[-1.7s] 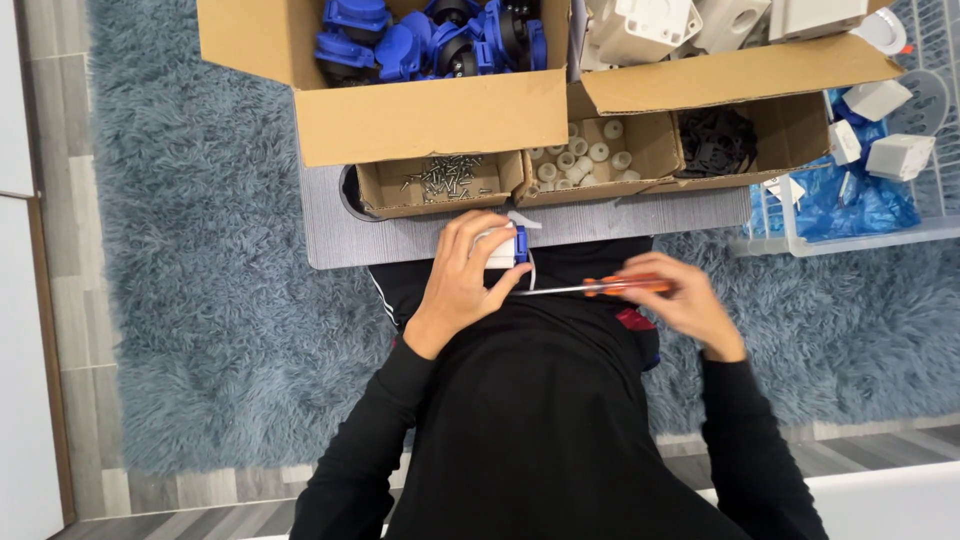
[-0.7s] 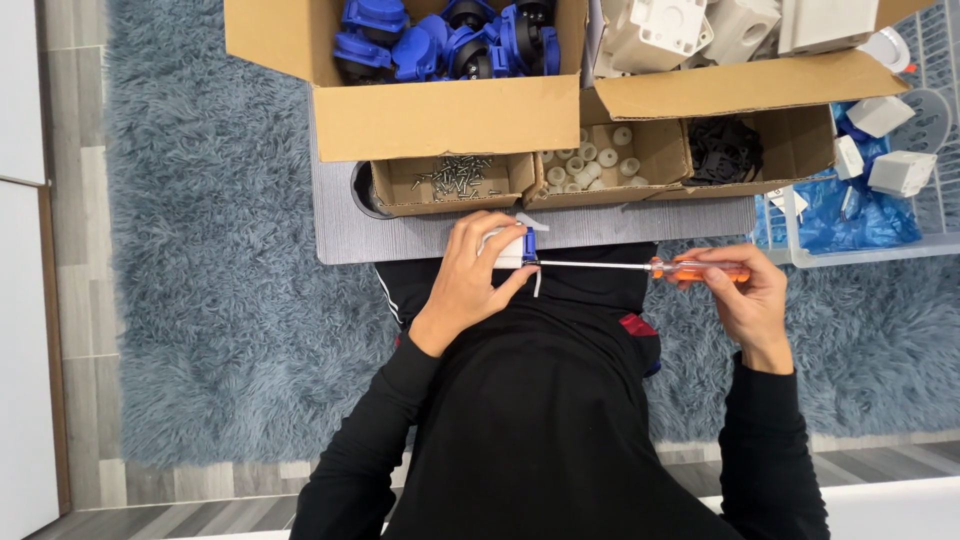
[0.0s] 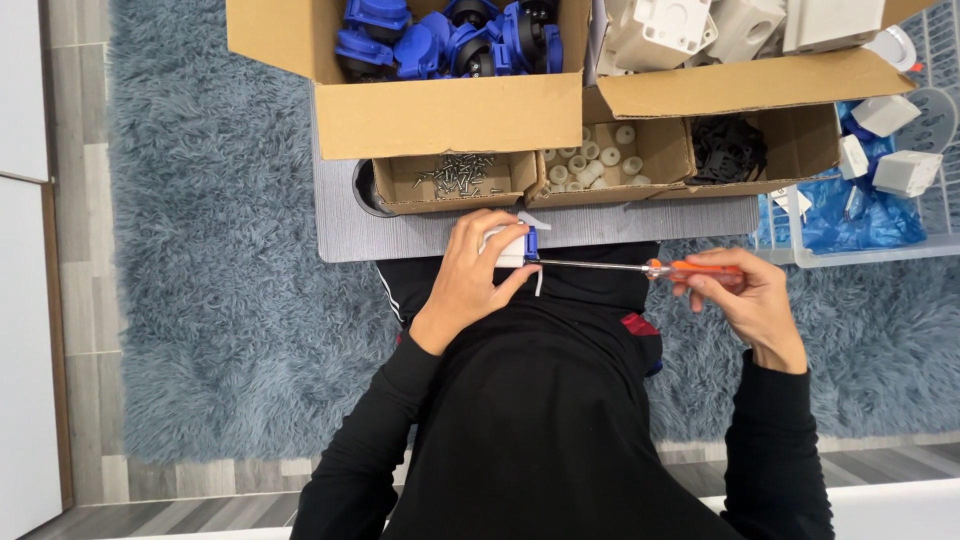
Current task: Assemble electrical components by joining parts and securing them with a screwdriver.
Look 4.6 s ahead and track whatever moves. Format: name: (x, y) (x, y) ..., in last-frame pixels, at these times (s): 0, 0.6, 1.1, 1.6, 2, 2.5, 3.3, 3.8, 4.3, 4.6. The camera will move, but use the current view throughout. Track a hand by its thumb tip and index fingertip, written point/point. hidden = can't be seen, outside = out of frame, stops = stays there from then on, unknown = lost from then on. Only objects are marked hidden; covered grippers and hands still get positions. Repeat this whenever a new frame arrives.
right hand: (692, 282)/(686, 262) (690, 274)/(683, 267) (691, 263)/(676, 263) (695, 262)/(678, 255) (683, 282)/(688, 263) (689, 269)/(682, 264) (685, 290)/(693, 268) (692, 281)/(692, 270) (694, 271)/(689, 262) (694, 268)/(682, 258)

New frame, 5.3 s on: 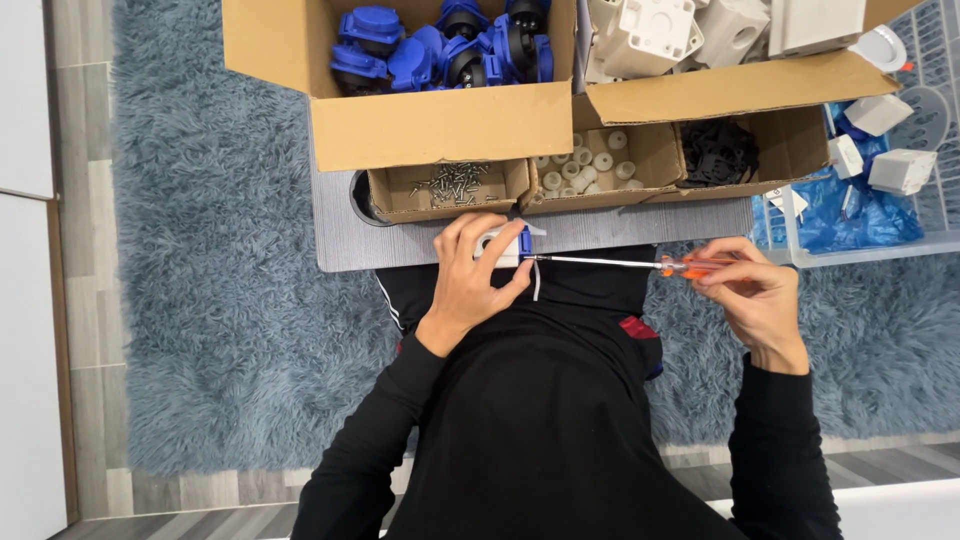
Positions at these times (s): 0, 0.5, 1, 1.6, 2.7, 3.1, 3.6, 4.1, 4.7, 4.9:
orange-handled screwdriver: (657, 266) (666, 265) (664, 264) (660, 264) (636, 263) stops
left hand: (527, 254)/(520, 226) (482, 207)/(480, 208) (526, 273)/(506, 228) (503, 257)/(509, 252) (527, 272)/(523, 235) (527, 273)/(527, 229) stops
right hand: (695, 287)/(700, 283) (707, 287)/(714, 280) (726, 274)/(724, 254) (728, 270)/(723, 258) (689, 264)/(681, 251) (667, 284)/(679, 265) (672, 270)/(672, 260) (686, 258)/(671, 261) (690, 258)/(670, 260) (672, 275)/(674, 263)

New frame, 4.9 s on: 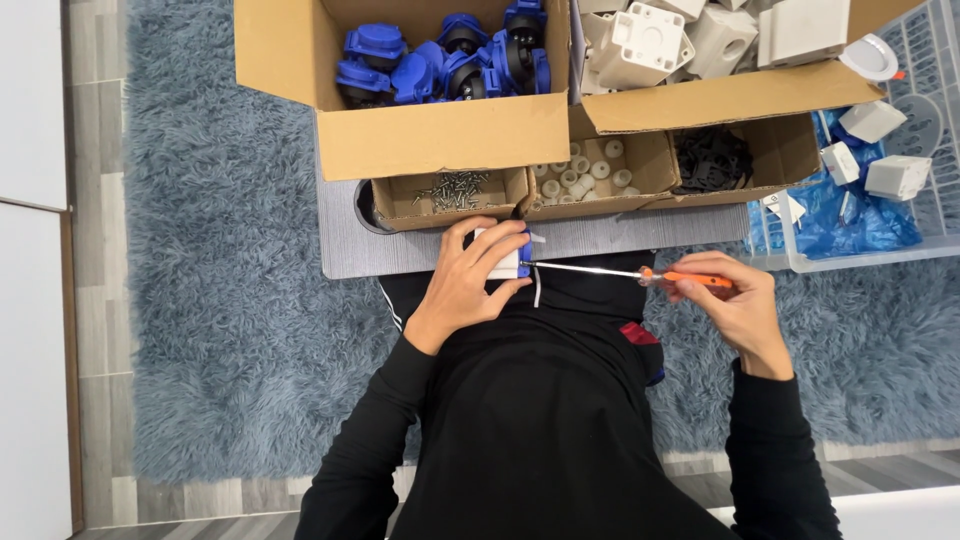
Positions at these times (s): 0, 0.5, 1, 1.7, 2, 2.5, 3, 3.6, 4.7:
orange-handled screwdriver: (638, 274) (639, 275) (639, 277) (641, 276) (642, 274) (641, 275) (640, 275) (645, 274) (670, 259)
left hand: (530, 277)/(530, 234) (532, 277)/(532, 234) (528, 275)/(530, 235) (519, 269)/(527, 238) (518, 268)/(526, 239) (518, 268)/(525, 240) (517, 265)/(522, 240) (521, 265)/(525, 239) (487, 234)/(457, 244)
right hand: (673, 281)/(675, 268) (686, 270)/(678, 265) (682, 268)/(671, 268) (681, 279)/(676, 270) (678, 293)/(681, 265) (679, 294)/(680, 272) (676, 293)/(680, 275) (682, 282)/(682, 271) (722, 294)/(724, 270)

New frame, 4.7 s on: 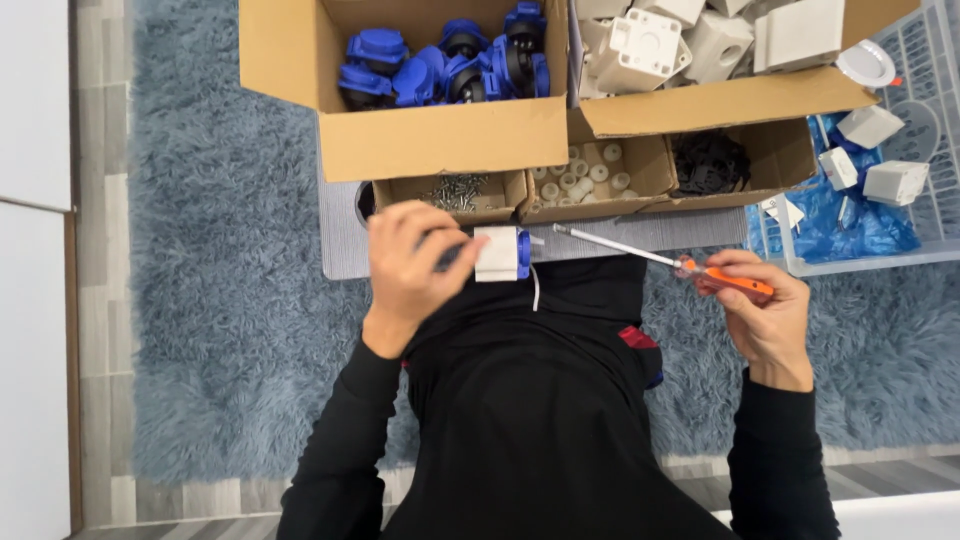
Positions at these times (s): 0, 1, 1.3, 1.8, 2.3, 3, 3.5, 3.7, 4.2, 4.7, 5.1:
orange-handled screwdriver: (669, 261) (663, 272) (660, 267) (653, 269) (647, 271) (641, 277) stops
left hand: (488, 235)/(458, 244) (508, 257)/(520, 243) (513, 255)/(521, 245) (528, 265)/(524, 253) (535, 266)/(535, 244) (531, 265)/(545, 246) (530, 265)/(545, 244) (529, 264)/(544, 243) (524, 265)/(543, 243) stops
right hand: (721, 295)/(723, 271) (740, 273)/(732, 265) (734, 270)/(727, 262) (725, 270)/(718, 261) (711, 265)/(694, 264) (698, 263)/(676, 268) (677, 287)/(690, 262) (690, 266)/(676, 266) (670, 287)/(681, 259) (676, 276)/(687, 260) (683, 262)/(679, 252)

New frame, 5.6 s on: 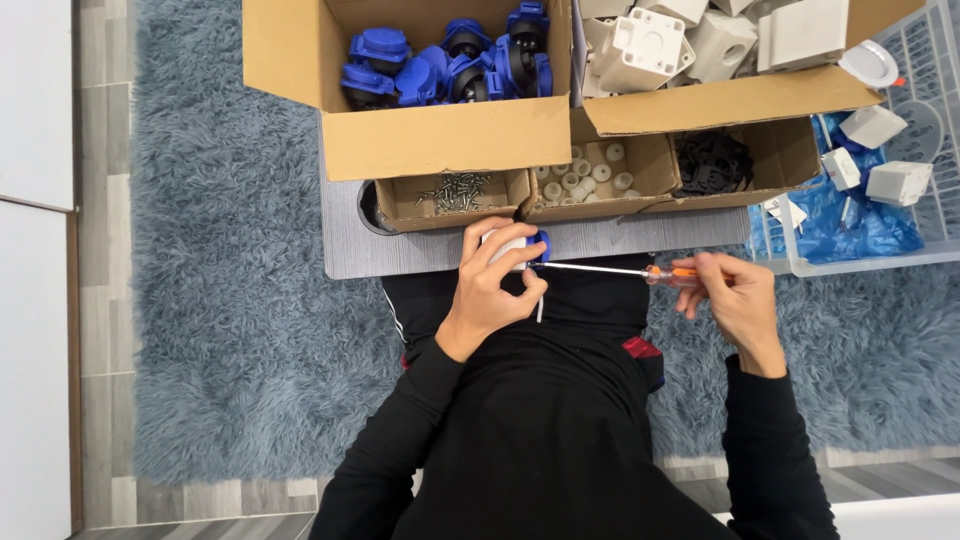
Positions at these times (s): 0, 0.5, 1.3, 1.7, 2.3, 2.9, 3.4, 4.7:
orange-handled screwdriver: (643, 273) (644, 272) (645, 278) (653, 273) (665, 275) (679, 261) (683, 266) (645, 274)
left hand: (525, 270)/(545, 249) (525, 270)/(545, 249) (527, 270)/(546, 250) (532, 266)/(545, 249) (540, 261)/(541, 258) (513, 246)/(492, 237) (523, 280)/(523, 236) (527, 276)/(532, 258)
right hand: (697, 259)/(679, 263) (693, 265)/(682, 256) (686, 270)/(684, 263) (689, 284)/(699, 272) (706, 290)/(713, 280) (722, 291)/(730, 269) (746, 276)/(751, 263) (704, 275)/(706, 262)

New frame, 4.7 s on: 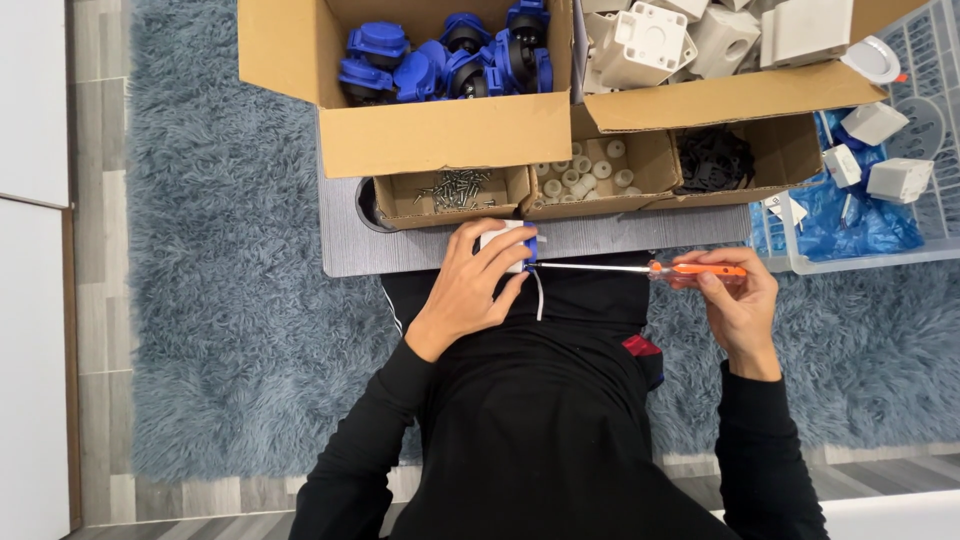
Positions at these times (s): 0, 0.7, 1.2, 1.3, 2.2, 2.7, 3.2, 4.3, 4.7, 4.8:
right hand: (704, 270)/(706, 256) (708, 270)/(708, 257) (703, 270)/(702, 259) (699, 271)/(693, 261) (683, 276)/(669, 273) (672, 288)/(679, 271) (678, 275)/(677, 268) (684, 265)/(671, 265) (662, 287)/(670, 260) (678, 269)/(663, 264)

